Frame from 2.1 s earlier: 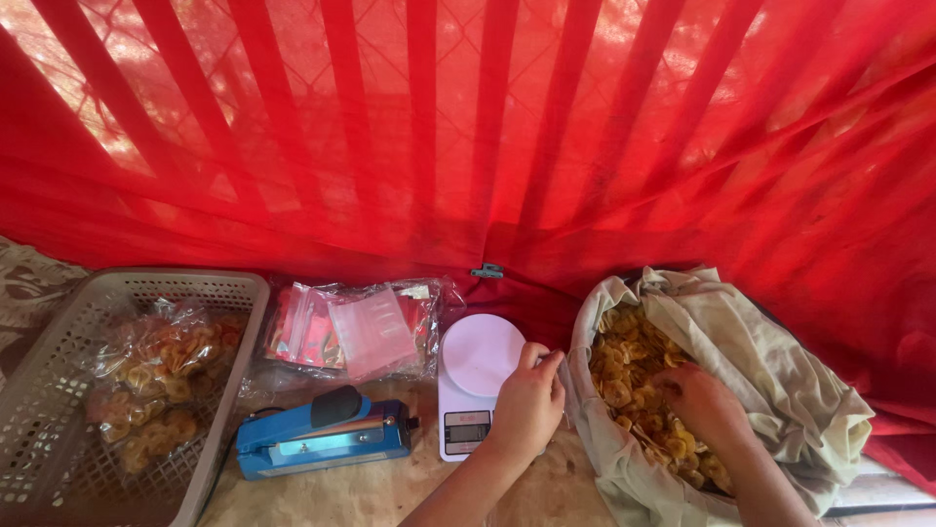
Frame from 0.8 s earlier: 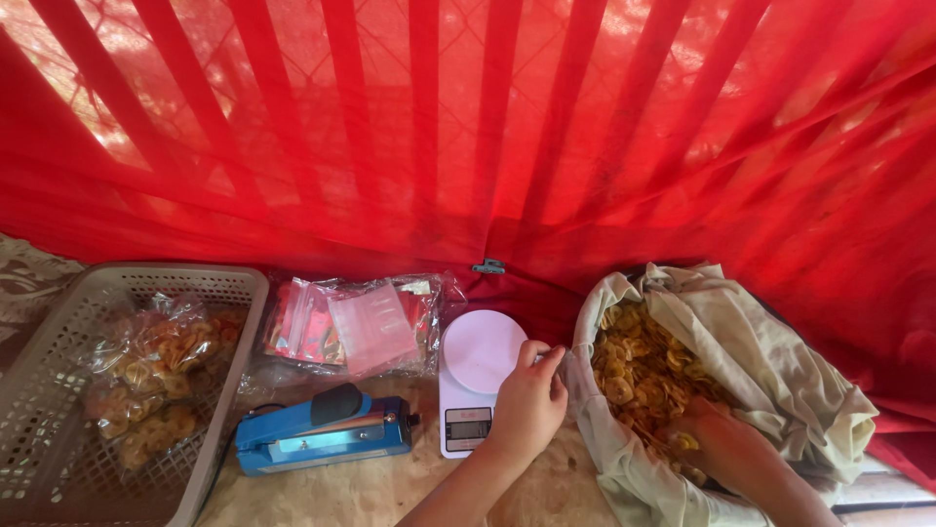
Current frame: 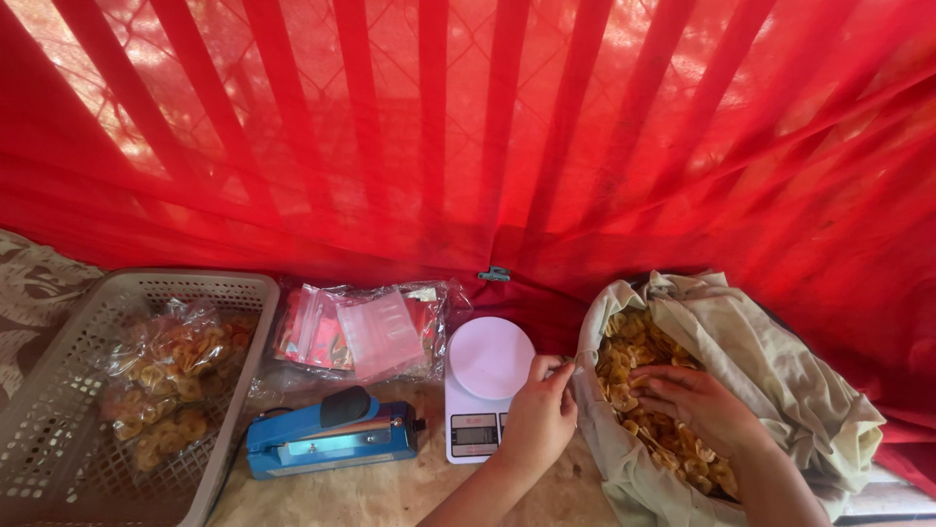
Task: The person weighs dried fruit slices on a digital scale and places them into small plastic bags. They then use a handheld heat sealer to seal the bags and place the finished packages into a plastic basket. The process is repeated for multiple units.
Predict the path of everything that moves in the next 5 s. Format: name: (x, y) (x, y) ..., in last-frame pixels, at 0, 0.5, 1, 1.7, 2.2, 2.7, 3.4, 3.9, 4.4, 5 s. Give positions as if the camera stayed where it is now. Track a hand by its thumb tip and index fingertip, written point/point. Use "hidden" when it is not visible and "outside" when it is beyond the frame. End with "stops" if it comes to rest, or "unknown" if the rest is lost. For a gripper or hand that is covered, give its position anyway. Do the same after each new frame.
small clear plastic bag: (579, 389) (578, 388) (577, 386) (578, 384) (584, 390) (558, 372) (589, 391) (582, 385) (592, 392) (582, 388)
left hand: (568, 399)/(572, 365) (564, 398)/(569, 364) (565, 394)/(570, 364) (561, 388)/(566, 356) (575, 401)/(581, 367) (546, 374)/(548, 342) (581, 398)/(585, 365) (573, 396)/(578, 361) (584, 406)/(590, 369) (573, 397)/(579, 363)
right hand: (654, 378)/(634, 377) (671, 373)/(658, 372) (660, 384)/(651, 376) (674, 413)/(669, 409) (622, 389)/(624, 387) (683, 396)/(687, 385) (624, 371)/(620, 354) (678, 394)/(672, 384) (616, 380)/(611, 366) (673, 390)/(669, 379)

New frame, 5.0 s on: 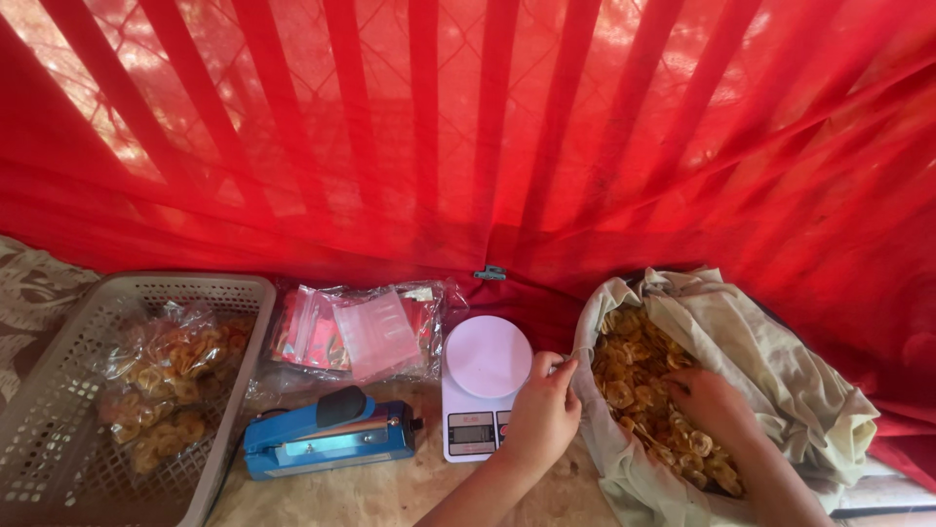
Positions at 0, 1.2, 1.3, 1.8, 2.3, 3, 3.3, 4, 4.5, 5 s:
small clear plastic bag: (579, 385) (572, 378) (577, 383) (584, 388) (568, 373) (582, 389) (577, 390) (550, 365) (574, 389) (565, 376)
left hand: (570, 394)/(576, 360) (563, 390)/(567, 357) (570, 396)/(573, 362) (578, 394)/(585, 359) (559, 377)/(561, 347) (577, 397)/(581, 367) (571, 393)/(578, 360) (538, 366)/(542, 337) (568, 396)/(571, 365) (556, 384)/(560, 352)
right hand: (671, 389)/(666, 378) (691, 408)/(690, 394) (689, 393)/(680, 379) (599, 384)/(589, 363) (674, 418)/(676, 402) (615, 375)/(614, 370) (585, 370)/(589, 365) (664, 403)/(668, 392) (607, 370)/(607, 359) (652, 403)/(655, 395)

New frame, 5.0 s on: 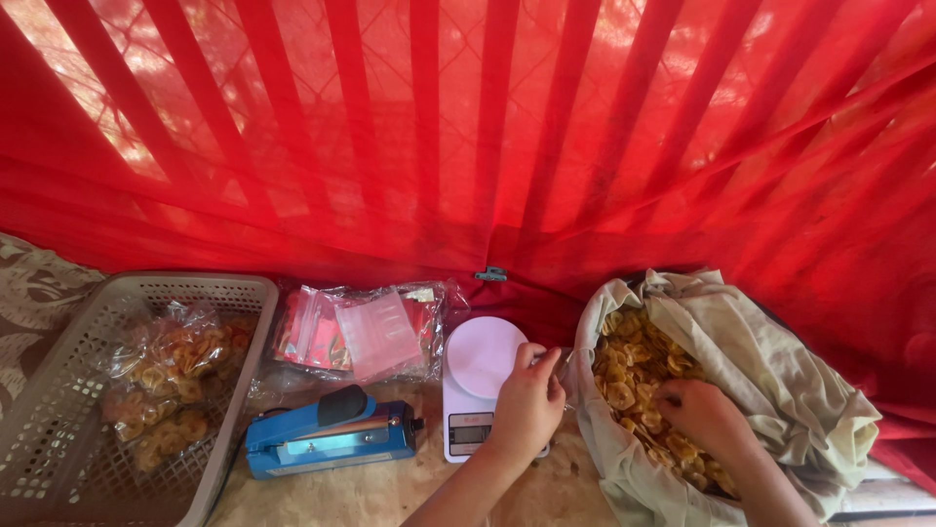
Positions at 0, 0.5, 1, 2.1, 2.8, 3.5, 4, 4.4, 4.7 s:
small clear plastic bag: (565, 378) (571, 381) (532, 351) (524, 355) (559, 380) (544, 370) (557, 378) stops
left hand: (555, 386)/(559, 353) (560, 387)/(563, 351) (525, 352)/(527, 324) (511, 340)/(517, 318) (546, 368)/(553, 343) (527, 353)/(530, 331) (543, 371)/(550, 344) (534, 364)/(539, 338) (535, 366)/(542, 342)
right hand: (653, 404)/(656, 395) (618, 374)/(617, 367) (643, 385)/(643, 377) (681, 420)/(678, 406) (594, 354)/(591, 329) (657, 423)/(660, 417) (602, 356)/(601, 346) (642, 405)/(647, 396) (579, 352)/(583, 337)

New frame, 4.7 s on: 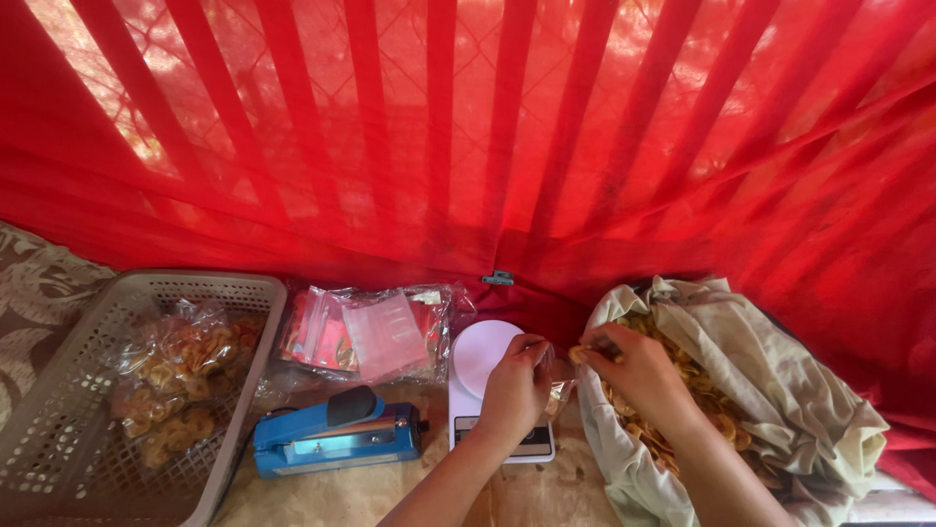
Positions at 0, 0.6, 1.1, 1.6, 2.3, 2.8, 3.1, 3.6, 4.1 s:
right hand: (584, 355)/(588, 340) (642, 409)/(632, 383) (664, 404)/(664, 386) (648, 373)/(646, 365) (642, 389)/(644, 381) (594, 350)/(593, 339) (674, 398)/(653, 384) (646, 368)/(645, 362) (639, 393)/(645, 386)

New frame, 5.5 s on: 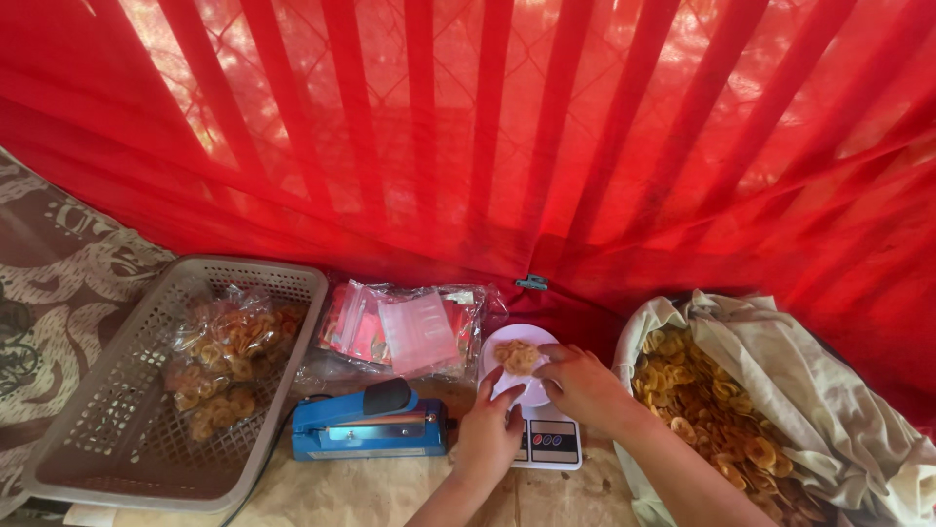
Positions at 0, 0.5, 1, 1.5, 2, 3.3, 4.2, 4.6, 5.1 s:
small clear plastic bag: (518, 362) (517, 365) (519, 367) (560, 373) (574, 382) (587, 381) (590, 389) (590, 389) (582, 383)
left hand: (517, 412)/(523, 387) (505, 400)/(514, 381) (518, 422)/(523, 395) (549, 356)/(554, 341) (564, 371)/(573, 356) (574, 369)/(581, 348) (576, 380)/(586, 359) (576, 381)/(586, 356) (568, 376)/(576, 352)
right hand: (548, 385)/(538, 376) (674, 370)/(674, 358) (732, 409)/(721, 389) (720, 410)/(714, 403) (607, 366)/(602, 348) (680, 408)/(684, 399) (683, 380)/(692, 373) (659, 376)/(661, 371) (703, 410)/(696, 395)

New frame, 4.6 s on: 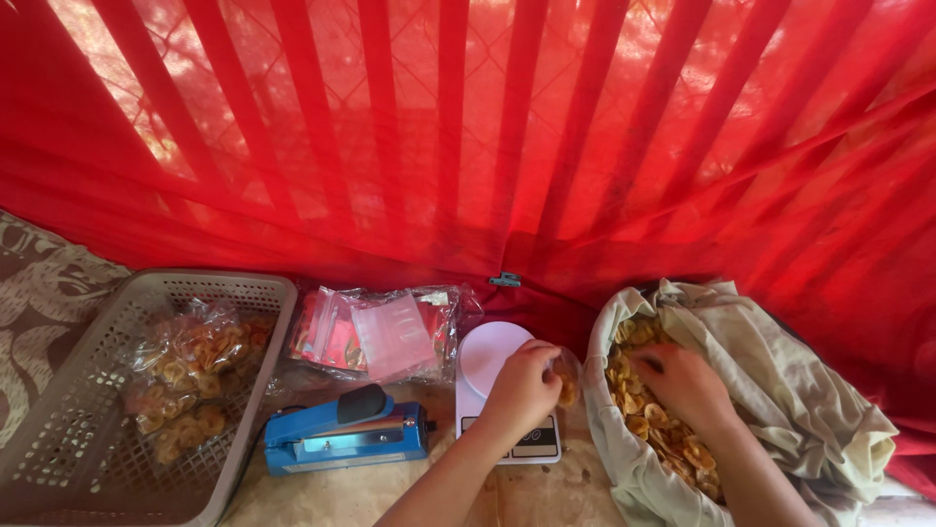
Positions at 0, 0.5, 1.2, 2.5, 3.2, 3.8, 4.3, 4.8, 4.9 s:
small clear plastic bag: (566, 381) (558, 375) (563, 378) (533, 370) (498, 355) stops
left hand: (552, 374)/(560, 348) (544, 370)/(550, 345) (554, 373)/(563, 351) (529, 366)/(538, 340) (482, 382)/(493, 365) (484, 401)/(496, 389) (487, 402)/(502, 384) stops
right hand: (631, 364)/(633, 359) (674, 393)/(667, 379) (600, 361)/(598, 352) (546, 360)/(535, 349) (627, 365)/(624, 353) (643, 387)/(637, 375) (662, 405)/(663, 398) (687, 406)/(687, 401) (685, 395)/(683, 393)

